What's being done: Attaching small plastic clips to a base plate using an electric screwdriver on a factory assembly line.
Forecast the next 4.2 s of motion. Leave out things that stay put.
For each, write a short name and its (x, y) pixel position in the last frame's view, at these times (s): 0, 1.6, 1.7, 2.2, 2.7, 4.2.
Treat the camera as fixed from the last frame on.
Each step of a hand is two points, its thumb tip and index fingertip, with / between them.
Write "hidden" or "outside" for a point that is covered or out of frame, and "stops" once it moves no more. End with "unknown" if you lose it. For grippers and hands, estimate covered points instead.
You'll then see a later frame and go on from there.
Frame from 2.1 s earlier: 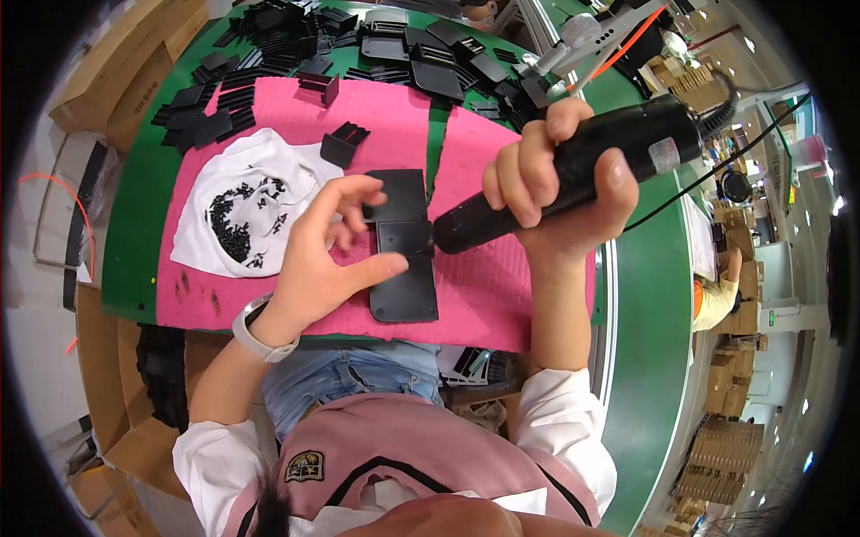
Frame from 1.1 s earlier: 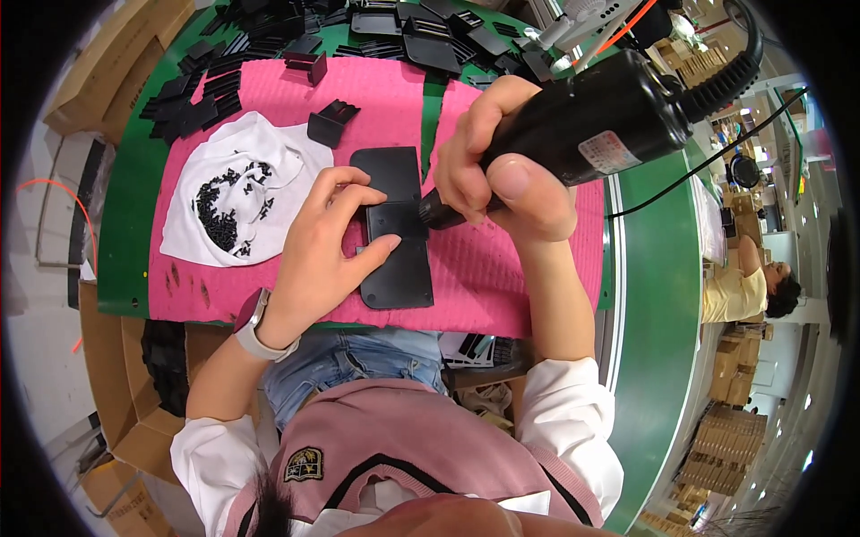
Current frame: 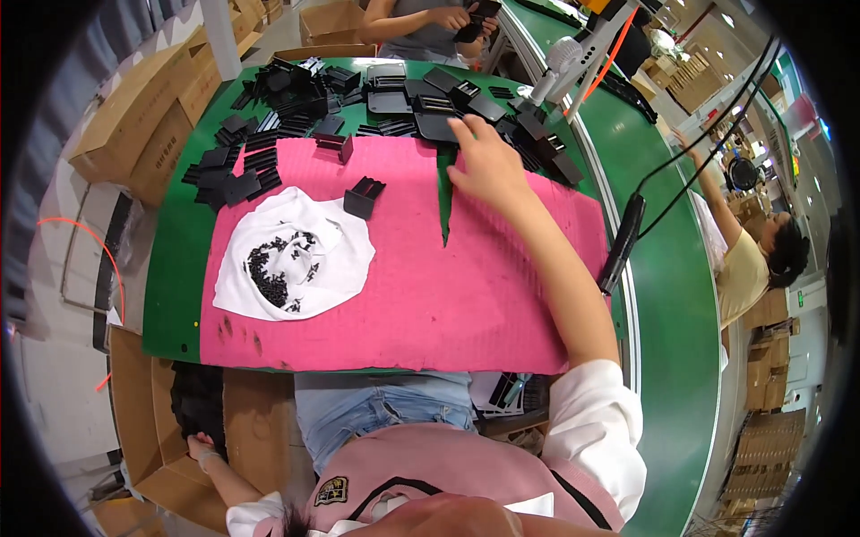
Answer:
black electric screwdriver: (622, 244) (622, 244) (622, 244) (622, 244) (622, 244) (587, 156)
black plastic base plate: (434, 110) (382, 216) (393, 215) (388, 223) (388, 260) (404, 282)
small black plastic clip: hidden (447, 187) (401, 227) (397, 234) (397, 264) (409, 278)
left hand: (174, 421)/(182, 422) (373, 216)/(390, 217) (380, 220)/(397, 221) (387, 223)/(400, 218) (282, 248)/(278, 236) (406, 243)/(411, 254)
right hand: (457, 164)/(457, 119) (454, 173)/(459, 162) (423, 242)/(429, 226) (424, 257)/(428, 237) (430, 281)/(428, 262) (623, 180)/(547, 67)

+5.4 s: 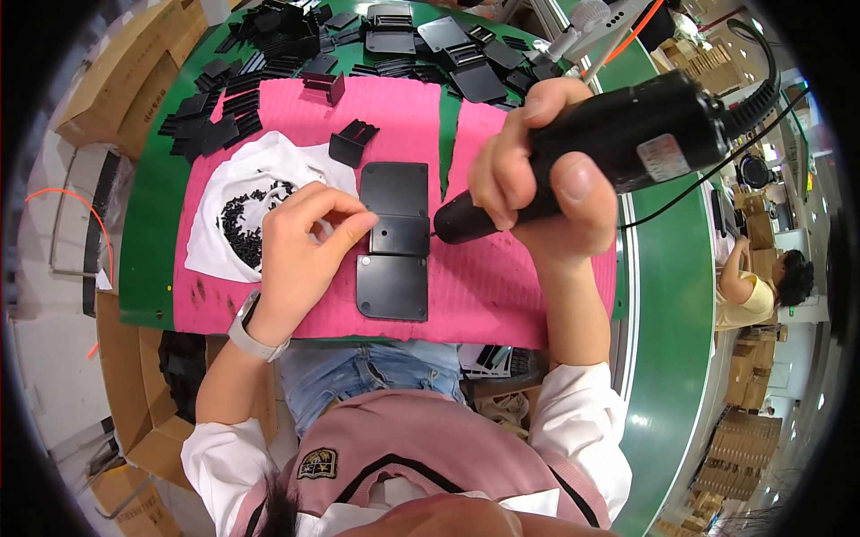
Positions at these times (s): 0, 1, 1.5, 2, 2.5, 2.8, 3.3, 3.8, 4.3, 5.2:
black electric screwdriver: (591, 154) (550, 167) (566, 187) (541, 176) (529, 150) (501, 135) (491, 132) (485, 135) (592, 194) hidden
black plastic base plate: (394, 240) (394, 240) (394, 240) (394, 240) (393, 242) (397, 243) (395, 247) (396, 249) (391, 234) (327, 317)
left hand: (367, 218)/(356, 217) (374, 237)/(358, 239) (384, 249)/(372, 244) (375, 248)/(363, 243) (371, 227)/(356, 200) (376, 238)/(370, 216) (376, 241)/(366, 222) (374, 241)/(363, 221) (380, 273)/(357, 217) (275, 302)/(302, 312)
right hand: (587, 161)/(526, 98) (435, 209)/(455, 162) (665, 176)/(604, 109) (626, 132)/(573, 84) (506, 154)/(462, 96) (416, 170)/(422, 122) (375, 195)/(395, 135) (350, 228)/(369, 160) (582, 183)/(587, 150) (478, 283)/(445, 287)

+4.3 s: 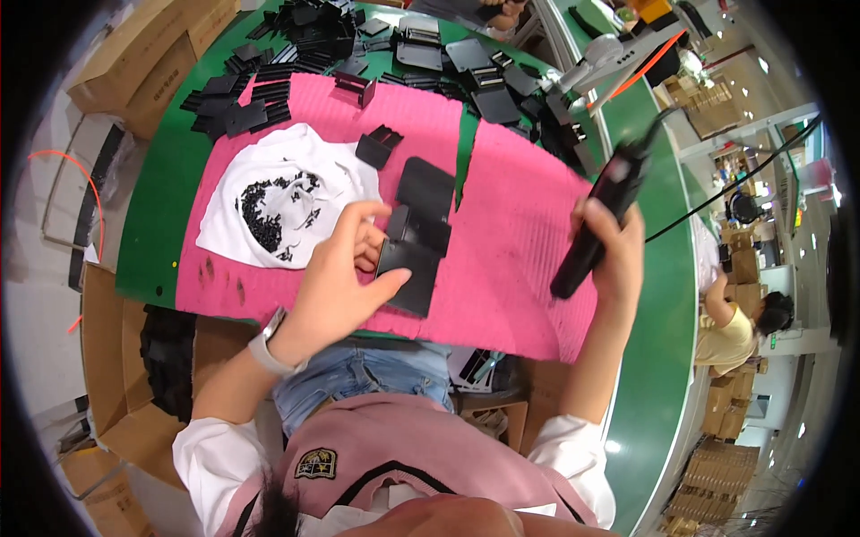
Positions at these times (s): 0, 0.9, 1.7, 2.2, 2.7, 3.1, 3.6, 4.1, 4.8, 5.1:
black electric screwdriver: (599, 219) hidden (607, 237) stops
black plastic base plate: (417, 235) (370, 298) hidden hidden hidden hidden hidden hidden hidden hidden
black plastic base plate: hidden hidden (529, 89) (378, 182) (388, 184) (382, 181) (392, 189) (395, 215) (389, 206) (394, 212)
small black plastic clip: hidden hidden hidden hidden hidden (472, 98) (452, 156) (406, 207) (393, 201) (403, 204)
left hand: (403, 270)/(388, 215) (333, 274)/(344, 292) (146, 376)/(150, 375) (376, 213)/(367, 148) (375, 155)/(381, 133) (361, 150)/(371, 136) (379, 159)/(383, 144) (389, 174)/(397, 166) (383, 166)/(388, 157) (388, 168)/(401, 158)
right hand: (592, 208)/(596, 181) (529, 271)/(483, 281) (523, 102)/(538, 73) (394, 219)/(422, 133) (471, 107)/(442, 79) (479, 117)/(485, 81) (434, 171)/(446, 139) (436, 214)/(413, 193) (417, 223)/(414, 194) (423, 226)/(418, 199)

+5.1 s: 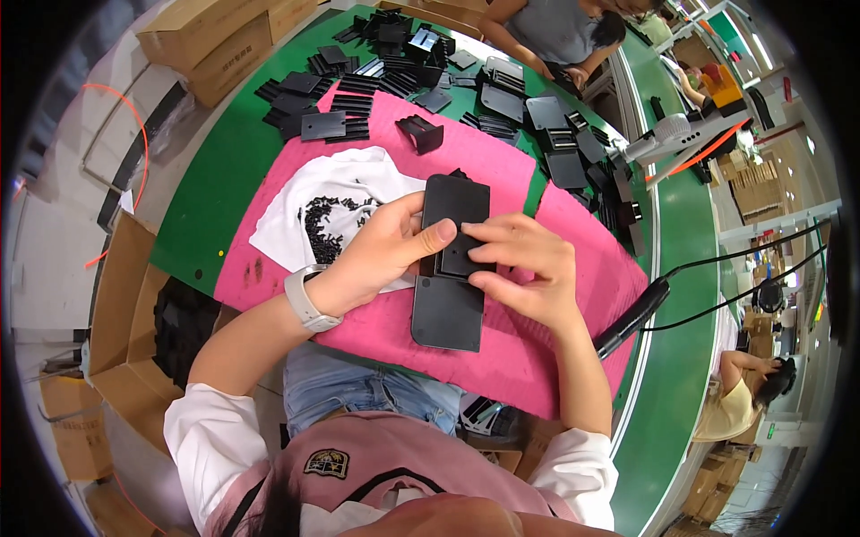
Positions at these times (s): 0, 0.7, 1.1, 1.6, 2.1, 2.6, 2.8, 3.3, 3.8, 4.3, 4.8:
black electric screwdriver: (629, 322) (629, 322) (625, 323) (616, 306) (681, 284) (670, 297) (665, 295) (664, 275) (655, 268) (642, 290) (638, 324)
black plastic base plate: (451, 262) (477, 279) (477, 280) (477, 280) (477, 280) (477, 280) (477, 280) (477, 282) (475, 281) (472, 279) (481, 283)
small black plastic clip: (461, 255) (479, 278) (479, 277) (479, 277) (479, 277) (481, 277) (482, 277) (484, 277) (482, 276) (480, 276) (489, 281)
left hand: (457, 220)/(466, 207) (333, 211)/(326, 201) (328, 191)/(313, 191) (327, 191)/(315, 188) (426, 234)/(430, 225) (471, 286)/(478, 274) (478, 290)/(483, 266) (468, 278)/(451, 248) (467, 273)/(455, 255) (464, 274)/(453, 257) (374, 248)/(375, 241)
right hand: (474, 280)/(477, 254) (492, 301)/(491, 276) (638, 290)/(659, 294) (619, 284)/(624, 296) (723, 272)/(698, 207) (737, 318)/(711, 239) (730, 308)/(703, 235) (615, 280)/(604, 223) (602, 274)/(593, 240) (579, 292)/(582, 248) (620, 366)/(622, 287)

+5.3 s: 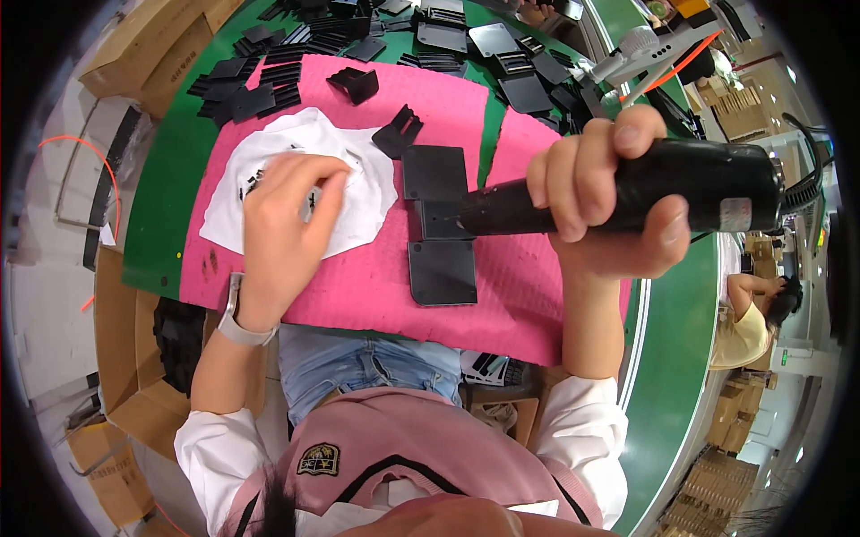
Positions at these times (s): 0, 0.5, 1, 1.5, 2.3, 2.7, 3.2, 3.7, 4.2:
black electric screwdriver: (625, 192) (615, 179) (613, 173) (607, 180) (589, 171) (623, 224) (639, 232) stops
black plastic base plate: (439, 224) (439, 224) (439, 224) (441, 228) (441, 229) (468, 231) (390, 196) (101, 268) hidden
small black plastic clip: (445, 219) (445, 219) (445, 219) (445, 225) (460, 225) (470, 226) hidden hidden hidden
left hand: (339, 184)/(331, 177) (416, 220)/(408, 211) (415, 200)/(400, 179) (427, 212)/(414, 204) (428, 216)/(411, 200) (452, 265)/(450, 198) (391, 219)/(375, 175) (69, 275)/(80, 255) (117, 312)/(123, 304)
right hand: (690, 220)/(632, 127) (735, 204)/(677, 110) (656, 167)/(596, 108) (564, 198)/(537, 138) (489, 213)/(491, 150) (611, 224)/(649, 197) (409, 257)/(446, 229) (483, 101)/(505, 61) (510, 77)/(522, 53)

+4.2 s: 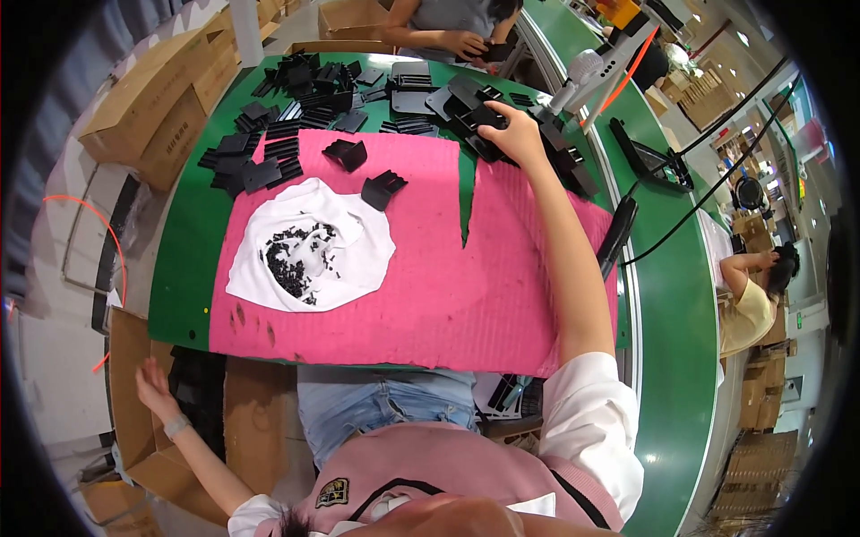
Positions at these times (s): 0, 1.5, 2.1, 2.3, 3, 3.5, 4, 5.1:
black electric screwdriver: (615, 238) (615, 238) (615, 238) (615, 238) (615, 238) (604, 248) (599, 227) (570, 192)
black plastic base plate: (480, 115) (412, 231) (419, 239) (417, 241) (429, 271) stops
small black plastic clip: hidden hidden (438, 230) (425, 240) (433, 266) stops
left hand: (136, 368)/(140, 362) (406, 234)/(410, 202) (401, 226)/(410, 200) (401, 228)/(409, 200) (302, 245)/(301, 230) (289, 228)/(285, 223) (333, 237)/(336, 224) (418, 260)/(421, 242)
right hand: (480, 129)/(487, 104) (540, 174)/(559, 166) (449, 246)/(461, 212) (438, 259)/(441, 231) (448, 287)/(444, 263) (609, 229)/(625, 218) (602, 216)/(597, 199) (656, 187)/(576, 133)

